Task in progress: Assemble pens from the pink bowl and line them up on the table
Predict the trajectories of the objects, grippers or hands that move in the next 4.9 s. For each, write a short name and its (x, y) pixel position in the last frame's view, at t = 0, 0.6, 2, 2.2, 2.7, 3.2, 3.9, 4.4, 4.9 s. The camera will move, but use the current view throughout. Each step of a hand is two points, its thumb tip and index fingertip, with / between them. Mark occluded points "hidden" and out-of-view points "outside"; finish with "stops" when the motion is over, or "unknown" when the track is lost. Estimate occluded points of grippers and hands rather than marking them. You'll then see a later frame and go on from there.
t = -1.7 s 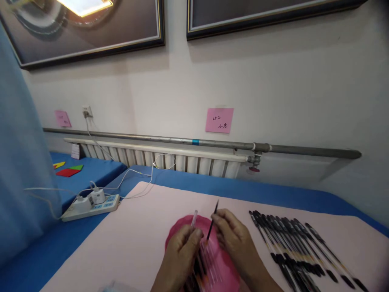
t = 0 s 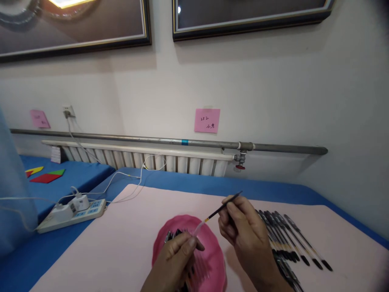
clear pen barrel: (194, 235) (183, 234) (166, 233) (165, 231) (167, 227) (168, 226) (169, 226) stops
black ink refill: (222, 207) (187, 213) (159, 222) stops
black pen end plug: hidden hidden (175, 237) (175, 237) (179, 235) (183, 231) (184, 230) (184, 233) (184, 235)
left hand: (195, 236)/(203, 249) (185, 223)/(191, 231) (162, 215)/(163, 212) (159, 215)/(161, 211) (161, 216)/(161, 213) (165, 216)/(162, 217) (167, 216)/(167, 221) (169, 218)/(169, 224) (169, 216)/(169, 224)
right hand: (227, 201)/(224, 209) (206, 216)/(203, 212) (179, 238)/(176, 237) (178, 240)/(177, 237) (177, 238)/(178, 234) (180, 234)/(182, 231) (185, 235)/(181, 233) (184, 232)/(183, 239) (182, 237)/(182, 232)

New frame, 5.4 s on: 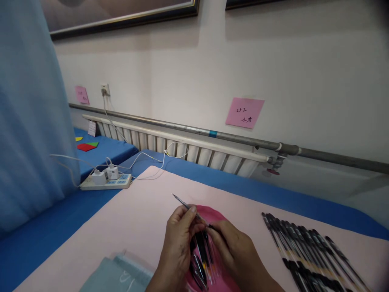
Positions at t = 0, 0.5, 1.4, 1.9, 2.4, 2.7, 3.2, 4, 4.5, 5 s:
clear pen barrel: (197, 216) (196, 216) (182, 226) (182, 227) (184, 226) (204, 239) (206, 239) (199, 240) (177, 223) (176, 221)
black ink refill: (187, 207) (187, 207) (183, 211) (184, 212) (186, 212) (212, 224) (214, 225) hidden hidden hidden
black pen end plug: (211, 227) (209, 230) (180, 243) (181, 244) (181, 245) hidden hidden hidden hidden hidden
black pen grip: hidden hidden hidden hidden (196, 228) (229, 208) (222, 214) (208, 222) (182, 201) (180, 199)
left hand: (198, 205)/(196, 213) (198, 206)/(196, 214) (186, 199)/(190, 202) (186, 201)/(192, 205) (188, 203)/(195, 207) (215, 219)/(215, 230) (217, 220)/(216, 233) (206, 223)/(209, 226) (186, 199)/(188, 199) (183, 197)/(184, 198)
right hand: (212, 228)/(210, 237) (207, 230)/(206, 241) (194, 254)/(188, 258) (194, 257)/(185, 256) (200, 231)/(193, 233) (234, 205)/(234, 205) (225, 209)/(224, 205) (208, 221)/(208, 212) (221, 212)/(221, 214) (206, 242)/(193, 241)

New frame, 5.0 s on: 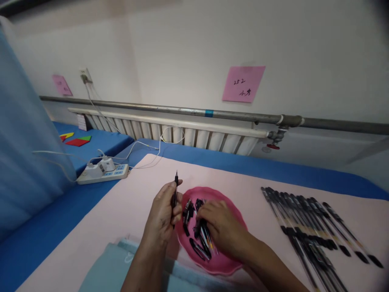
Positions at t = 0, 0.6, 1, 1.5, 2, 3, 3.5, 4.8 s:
clear pen barrel: (173, 204) (176, 206) (177, 207) (191, 210) (198, 215) stops
black pen grip: (176, 182) (178, 184) (180, 184) (198, 192) (206, 200) (208, 203) (209, 206) (207, 200)
silver pen tip cone: hidden hidden hidden (206, 186) (212, 191) (212, 195) (213, 200) (210, 193)
left hand: (178, 181)/(181, 181) (180, 183)/(184, 184) (184, 184)/(186, 184) (198, 191)/(200, 199) (207, 199)/(205, 209) (207, 200)/(204, 211) (208, 202)/(205, 214) (210, 195)/(207, 206)
right hand: (206, 219)/(193, 220) (196, 205)/(190, 210) (198, 207)/(193, 212) (210, 186)/(207, 187) (214, 188)/(212, 192) (214, 193)/(212, 196) (213, 197)/(212, 201) (210, 192)/(208, 192)

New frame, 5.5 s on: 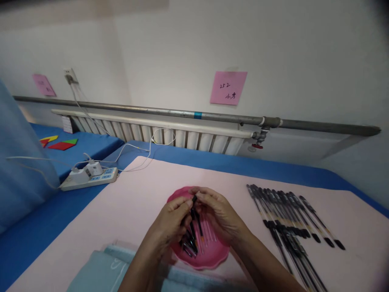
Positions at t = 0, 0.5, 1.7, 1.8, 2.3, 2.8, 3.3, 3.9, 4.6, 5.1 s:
clear pen barrel: (185, 217) (185, 220) (182, 214) (188, 214) (239, 269) outside (276, 280) (311, 274) (315, 261) (315, 261)
black pen grip: (194, 200) (194, 202) (188, 197) (197, 200) outside hidden hidden hidden hidden hidden
silver pen tip cone: (196, 195) (195, 197) (191, 192) (201, 195) (305, 287) hidden hidden hidden hidden hidden
black and clear pen cap: hidden hidden (201, 242) (218, 231) (347, 285) outside (315, 270) (325, 268) hidden hidden
left hand: (196, 197)/(192, 208) (195, 199)/(191, 211) (186, 198)/(191, 207) (193, 201)/(198, 212) outside outside outside/(311, 271) (258, 284)/(236, 246) (158, 189)/(161, 183) (171, 203)/(176, 204)
right hand: (196, 195)/(194, 192) (195, 194)/(196, 198) (211, 252)/(201, 250) (222, 241)/(212, 231) (350, 288)/(343, 280) outside outside outside (257, 262)/(248, 265) (218, 225)/(216, 234)

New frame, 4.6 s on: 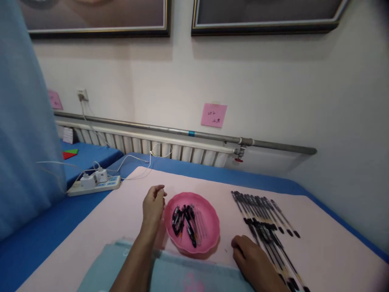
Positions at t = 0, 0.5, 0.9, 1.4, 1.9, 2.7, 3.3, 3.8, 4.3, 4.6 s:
clear pen barrel: hidden hidden (204, 221) (197, 214) (189, 211) (189, 213) (190, 205) (176, 200) (170, 200) (171, 200)
black ink refill: hidden hidden hidden hidden (169, 190) (172, 190) (184, 196) (167, 187) (165, 191) (166, 192)
left hand: (163, 191)/(164, 187) (173, 202)/(176, 204) (186, 218)/(185, 219) (185, 215)/(188, 219) (176, 191)/(172, 191) (180, 192)/(176, 193) (195, 203)/(195, 207) (171, 188)/(173, 185) (166, 187)/(168, 185) (167, 188)/(169, 186)
right hand: (238, 247)/(232, 251) (209, 219)/(208, 227) (207, 213)/(204, 219) (202, 215)/(195, 215) (193, 216)/(186, 211) (193, 217)/(186, 217) (195, 210)/(193, 211) (208, 212)/(207, 219) (204, 217)/(203, 226) (192, 217)/(185, 214)

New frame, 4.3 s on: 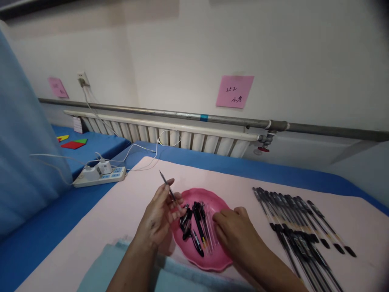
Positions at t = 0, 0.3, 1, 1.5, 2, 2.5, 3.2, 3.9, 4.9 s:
clear pen barrel: (176, 200) (176, 201) (186, 211) (208, 225) (208, 225) (200, 223) (196, 221) (202, 224) (204, 226)
black ink refill: (170, 189) (171, 190) (184, 195) (212, 211) (212, 213) hidden hidden hidden hidden
black pen grip: hidden hidden (207, 217) (222, 193) (217, 198) (207, 205) (204, 202) (212, 208) (214, 210)
silver pen tip cone: (220, 232) (220, 232) (220, 232) (220, 232) (220, 232) hidden hidden (227, 196) (218, 203)
left hand: (170, 185)/(174, 181) (172, 186)/(175, 183) (187, 192)/(190, 190) (214, 214)/(217, 214) (214, 215)/(216, 217) (204, 205)/(207, 217) (202, 200)/(202, 211) (208, 206)/(209, 214) (213, 207)/(213, 216)
right hand: (218, 221)/(216, 231) (203, 219)/(194, 214) (205, 200)/(203, 210) (225, 185)/(222, 193) (218, 190)/(215, 198) (209, 198)/(206, 206) (226, 225)/(224, 235) (228, 196)/(223, 193) (216, 203)/(216, 204)

